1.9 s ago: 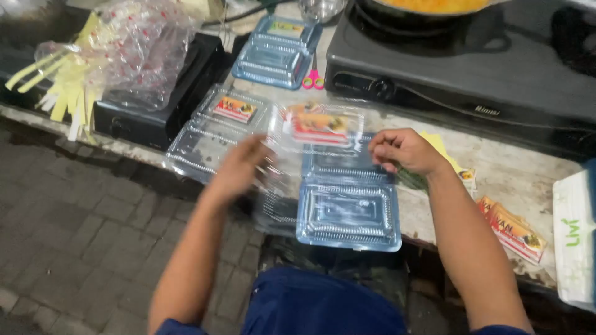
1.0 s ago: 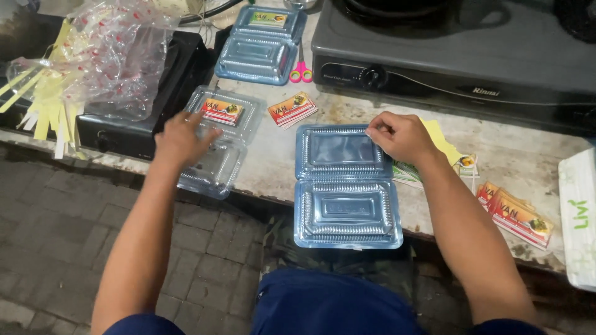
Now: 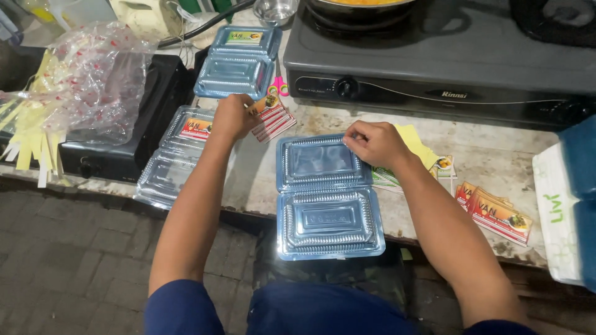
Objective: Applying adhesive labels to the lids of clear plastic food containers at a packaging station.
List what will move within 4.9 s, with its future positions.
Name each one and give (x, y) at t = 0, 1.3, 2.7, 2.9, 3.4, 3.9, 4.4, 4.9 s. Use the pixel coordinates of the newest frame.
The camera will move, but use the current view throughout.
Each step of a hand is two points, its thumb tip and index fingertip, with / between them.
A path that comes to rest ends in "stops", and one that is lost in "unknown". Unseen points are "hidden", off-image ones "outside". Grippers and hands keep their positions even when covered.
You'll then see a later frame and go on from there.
orange and red sticker label: (264, 104) (333, 112) (323, 114) (330, 120) (326, 101) (334, 97) (344, 95) (343, 96)
left hand: (258, 120)/(253, 105) (330, 109)/(330, 106) (320, 112)/(321, 109) (324, 116)/(324, 110) (340, 117)/(341, 115) (334, 114)/(334, 112) (340, 120)/(341, 120) (341, 123)/(343, 122)
right hand: (346, 140)/(350, 139) (354, 116)/(356, 116) (363, 126)/(367, 99) (356, 118)/(356, 113) (348, 122)/(351, 117) (351, 122)/(360, 108) (351, 124)/(352, 121) (350, 127)/(351, 125)

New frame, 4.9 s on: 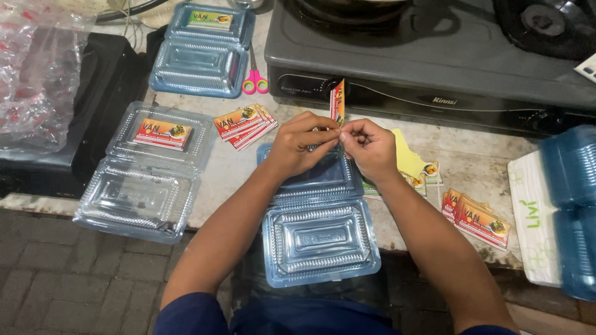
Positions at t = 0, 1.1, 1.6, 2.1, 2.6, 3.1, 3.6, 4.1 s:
left hand: (339, 135)/(343, 135) (340, 139)/(342, 138) (339, 137)/(342, 136) (339, 135)/(341, 135) (339, 136)/(341, 136) (341, 137)/(341, 137) (334, 138)/(333, 141) (330, 139)/(328, 144)
right hand: (342, 134)/(342, 132) (342, 137)/(341, 134) (342, 136)/(340, 133) (343, 135)/(341, 132) (344, 134)/(341, 132) (342, 133)/(341, 131) (334, 135)/(335, 135) (331, 137)/(333, 140)

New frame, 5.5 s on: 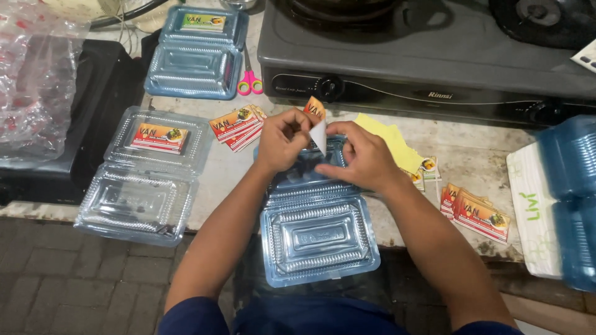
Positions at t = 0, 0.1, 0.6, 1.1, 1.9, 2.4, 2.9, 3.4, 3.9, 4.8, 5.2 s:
orange and red sticker label: (316, 116) (317, 116) (328, 125) (308, 159) (308, 167) stops
left hand: (309, 133)/(307, 133) (312, 134)/(312, 135) (315, 114)/(298, 101) (289, 163)/(281, 151) (287, 172)/(271, 148) (287, 173)/(270, 149) (291, 177)/(271, 151) (294, 182)/(274, 151) (294, 182)/(272, 151) (301, 167)/(288, 143) (284, 149)/(291, 144)
right hand: (320, 167)/(332, 134) (318, 161)/(330, 133) (347, 129)/(348, 123) (328, 157)/(327, 149) (328, 172)/(328, 146) (328, 171)/(329, 146) (323, 178)/(327, 148) (320, 182)/(326, 149) (322, 182)/(326, 147) (308, 164)/(318, 137) (319, 144)/(317, 138)

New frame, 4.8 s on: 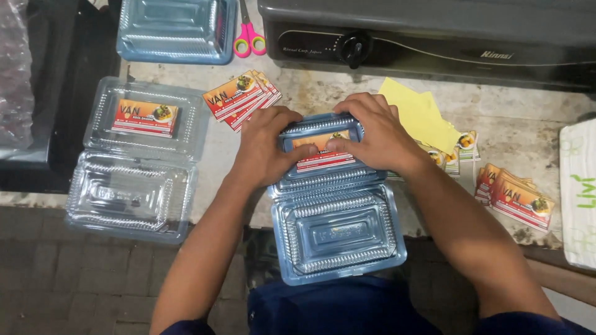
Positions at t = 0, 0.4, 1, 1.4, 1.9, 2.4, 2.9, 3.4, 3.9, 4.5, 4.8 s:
yellow backing paper: hidden hidden hidden hidden hidden (418, 124) (414, 116) (432, 123) (432, 123) hidden hidden
left hand: (317, 151)/(301, 120) (296, 130)/(305, 123) (300, 135)/(305, 124) (312, 142)/(304, 124) (309, 139)/(303, 123) (308, 140)/(303, 124) (309, 143)/(304, 124) (310, 145)/(307, 129) (313, 142)/(305, 125) (306, 134)/(293, 119) (306, 137)/(290, 122)
right hand: (326, 147)/(336, 111) (339, 122)/(335, 112) (331, 125)/(335, 113) (342, 162)/(336, 162) (357, 166)/(357, 158) (414, 101)/(416, 99) (411, 99)/(413, 79) (447, 122)/(457, 120) (429, 126)/(447, 123) (378, 123)/(383, 108) (361, 128)/(369, 104)

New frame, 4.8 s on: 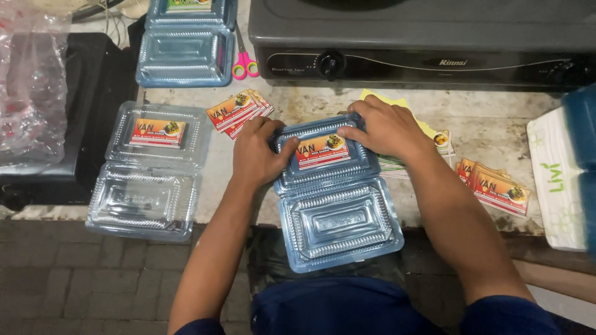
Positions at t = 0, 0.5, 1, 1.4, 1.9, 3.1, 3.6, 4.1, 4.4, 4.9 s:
left hand: (296, 141)/(282, 129) (292, 137)/(280, 127) (284, 132)/(275, 128) (280, 129)/(274, 129) (268, 128)/(271, 125) (269, 124)/(272, 123) (267, 122)/(271, 122) (269, 183)/(260, 165) (276, 192)/(277, 187) (273, 188)/(274, 193)
right hand: (343, 131)/(351, 111) (349, 124)/(351, 114) (351, 124)/(357, 113) (352, 124)/(357, 113) (352, 124)/(358, 113) (357, 118)/(360, 107) (366, 116)/(362, 121) (382, 166)/(374, 163) (378, 165)/(374, 166) (379, 158)/(385, 161)

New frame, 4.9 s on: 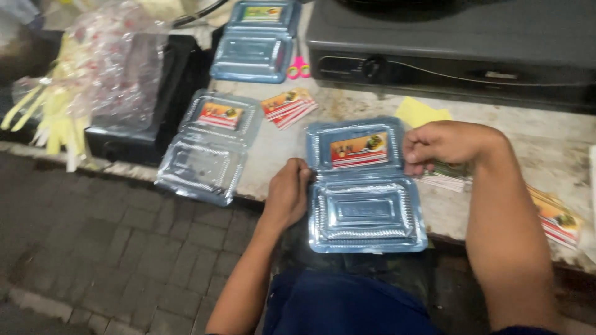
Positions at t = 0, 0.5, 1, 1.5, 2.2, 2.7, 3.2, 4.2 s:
clear plastic clamshell container: (361, 180) (363, 179) (241, 145) (206, 143) (215, 146) (205, 140) stops
orange and red sticker label: (359, 151) (355, 141) (242, 101) (215, 111) stops
orange and red sticker label: (284, 102) (284, 102) (284, 102) (284, 102) (284, 102) (286, 100) (281, 70) (367, 75)
left hand: (305, 168)/(306, 174) (304, 165)/(303, 170) (192, 130)/(194, 131) (160, 113)/(165, 116) (222, 135)/(212, 122) (280, 110)/(271, 87) (276, 83)/(273, 76) (373, 106)/(378, 97)
right hand: (411, 159)/(417, 163) (405, 152)/(411, 161) (386, 154)/(377, 154) (378, 157)/(372, 154) (374, 159)/(371, 153) (374, 158)/(370, 153) (382, 130)/(379, 126) (390, 102)/(388, 97)

